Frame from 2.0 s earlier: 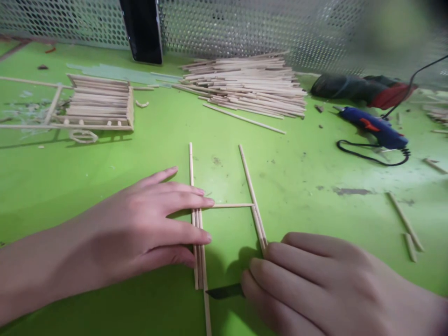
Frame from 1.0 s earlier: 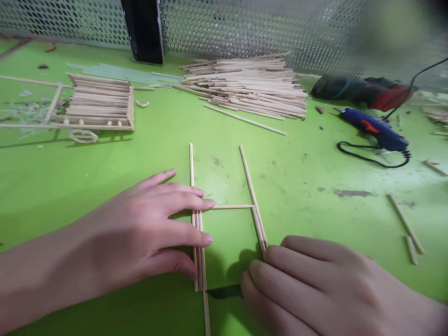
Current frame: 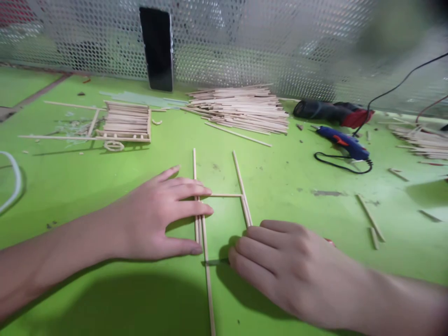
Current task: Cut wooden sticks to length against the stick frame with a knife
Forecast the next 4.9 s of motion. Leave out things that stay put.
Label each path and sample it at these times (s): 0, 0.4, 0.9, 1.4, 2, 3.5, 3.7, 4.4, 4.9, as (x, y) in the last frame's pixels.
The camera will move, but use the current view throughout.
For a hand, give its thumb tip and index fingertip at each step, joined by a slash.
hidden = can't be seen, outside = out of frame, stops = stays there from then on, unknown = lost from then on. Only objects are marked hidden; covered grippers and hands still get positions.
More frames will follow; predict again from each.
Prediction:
red and black utility knife: (270, 255) (268, 255) (265, 255) (259, 256) (263, 258) (267, 254) (268, 253) (267, 250) (257, 249)
H-shaped wooden stick frame: (220, 195) (221, 185) (220, 185) (219, 186) (217, 175) stops
left hand: (204, 246)/(213, 212) (197, 249)/(209, 251) (210, 248)/(207, 253) (203, 232)/(220, 187) (202, 217)/(208, 171) (185, 206)/(207, 195) (186, 204)/(206, 195) (208, 250)/(193, 263) (198, 250)/(183, 269)
right hand: (239, 260)/(239, 267) (237, 259)/(240, 267) (233, 259)/(235, 268) (230, 258)/(235, 270) (228, 260)/(236, 269) (233, 264)/(239, 270) (233, 260)/(237, 267) (234, 254)/(240, 270) (223, 257)/(231, 272)

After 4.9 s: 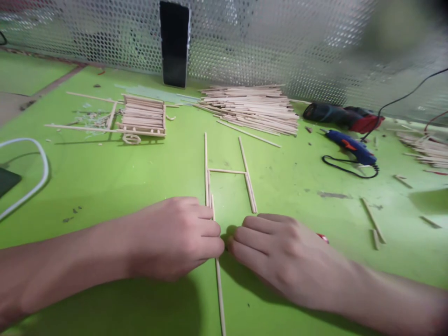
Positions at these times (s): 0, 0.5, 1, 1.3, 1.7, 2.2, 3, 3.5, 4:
red and black utility knife: (270, 243) (282, 251) (273, 250) (270, 248) (270, 250) (272, 252) (275, 245) (299, 237) (340, 218)
long wooden stick: (218, 261) (228, 262) (223, 260) (220, 257) (216, 257) (214, 259) (218, 254) (224, 225) (215, 193)
left hand: (213, 241)/(199, 257) (221, 241)/(208, 253) (214, 244)/(200, 258) (230, 263)/(218, 240) (240, 291)/(235, 210) (234, 291)/(233, 212) (209, 240)/(205, 255) (234, 241)/(201, 251) (217, 213)/(195, 228)
right hand: (238, 248)/(243, 262) (254, 252)/(253, 260) (237, 253)/(243, 264) (233, 251)/(240, 256) (229, 263)/(241, 259) (238, 255)/(248, 261) (240, 243)/(242, 261) (259, 224)/(253, 231) (302, 203)/(293, 208)

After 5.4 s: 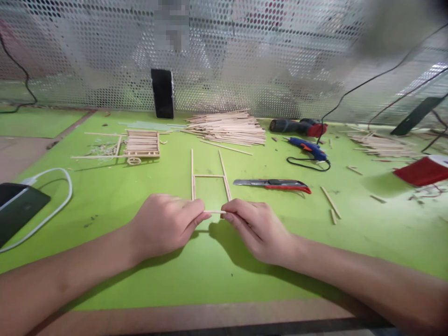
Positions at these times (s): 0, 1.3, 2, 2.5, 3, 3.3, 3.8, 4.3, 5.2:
long wooden stick: (209, 212) (209, 214) (209, 215) (208, 217) (208, 224) (209, 227) (209, 224) (209, 223) (189, 185)
left hand: (210, 214)/(193, 223) (207, 217)/(193, 224) (207, 218)/(194, 226) (207, 220)/(192, 227) (209, 226)/(190, 235) (209, 228)/(191, 234) (209, 224)/(204, 225) (209, 223)/(205, 222) (189, 186)/(182, 193)
right hand: (227, 213)/(222, 218) (224, 215)/(220, 216) (224, 216)/(220, 218) (224, 218)/(218, 220) (221, 227)/(218, 231) (220, 228)/(217, 232) (221, 227)/(219, 238) (220, 223)/(219, 236) (225, 216)/(216, 216)

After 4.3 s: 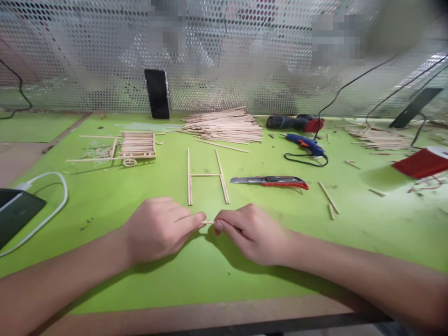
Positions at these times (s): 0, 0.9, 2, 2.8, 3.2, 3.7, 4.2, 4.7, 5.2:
H-shaped wooden stick frame: (205, 175) (205, 175) (215, 201) stops
long wooden stick: (205, 222) (185, 185) hidden hidden hidden (215, 222) (222, 224) (210, 228) (209, 228)
short wooden stick piece: hidden (217, 218) (205, 224) stops
left hand: (204, 222)/(201, 221) (185, 186)/(178, 193) (203, 224)/(202, 202) (205, 227)/(204, 201) (199, 209)/(200, 211) (207, 229)/(217, 229) (206, 219)/(205, 193) (208, 227)/(208, 206) (205, 226)/(209, 204)
right hand: (216, 222)/(217, 234) (220, 215)/(211, 215) (214, 230)/(203, 224) (214, 232)/(200, 225) (220, 222)/(211, 209) (219, 224)/(212, 222) (224, 228)/(215, 228) (219, 248)/(206, 232) (218, 236)/(208, 234)

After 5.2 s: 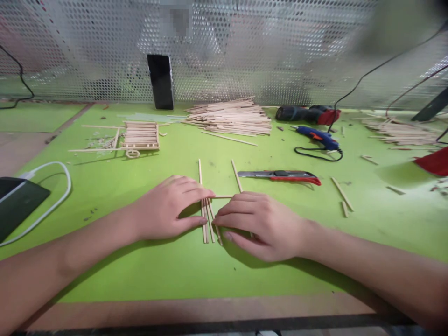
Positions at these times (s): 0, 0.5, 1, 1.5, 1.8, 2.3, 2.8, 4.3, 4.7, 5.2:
red and black utility knife: (279, 175) (279, 175) (279, 175) (279, 175) (279, 175) (279, 175) (274, 175) (258, 220) (263, 226) (265, 230)
left hand: (211, 221)/(215, 198) (209, 222)/(212, 210) (208, 222)/(213, 212) (214, 221)/(215, 208) (215, 223)/(213, 209) (217, 224)/(215, 203) (217, 222)/(218, 191) (218, 219)/(214, 211) stops
right hand: (225, 232)/(214, 229) (225, 231)/(211, 226) (224, 232)/(209, 228) (223, 230)/(210, 226) (222, 228)/(209, 226) (232, 206)/(220, 201) (262, 175)/(261, 171) (239, 230)/(236, 232) (248, 240)/(234, 241) (245, 247)/(232, 248)

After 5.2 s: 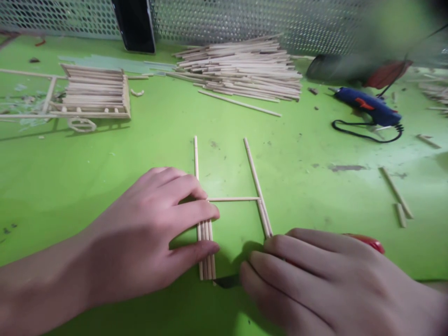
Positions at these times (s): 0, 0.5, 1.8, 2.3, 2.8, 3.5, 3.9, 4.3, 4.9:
red and black utility knife: (301, 263) (304, 267) (305, 274) (317, 297) (316, 294) (317, 290) (318, 294) (320, 289) (320, 285)
H-shaped wooden stick frame: (230, 199) (230, 199) (230, 199) (221, 184) (217, 177) (215, 173) stops
long wooden stick: (211, 243) (211, 243) (213, 241) (210, 235) (208, 238) (207, 233) (209, 234) (210, 234) (212, 242)
short wooden stick piece: (208, 239) (207, 239) (208, 237) (205, 234) (203, 230) (201, 224) (199, 218) (203, 229) (205, 200)
left hand: (218, 243)/(217, 221) (212, 238)/(214, 218) (223, 239)/(208, 220) (212, 224)/(209, 187) (212, 270)/(211, 264) (214, 271)/(223, 193) (218, 250)/(216, 170) (213, 265)/(232, 189) (198, 233)/(235, 214)
right hand: (268, 295)/(243, 288) (263, 292)/(243, 280) (255, 300)/(237, 286) (249, 280)/(245, 280) (248, 273)/(245, 275) (252, 271)/(249, 278) (251, 274)/(251, 279) (250, 273)/(250, 278) (253, 283)/(251, 282)

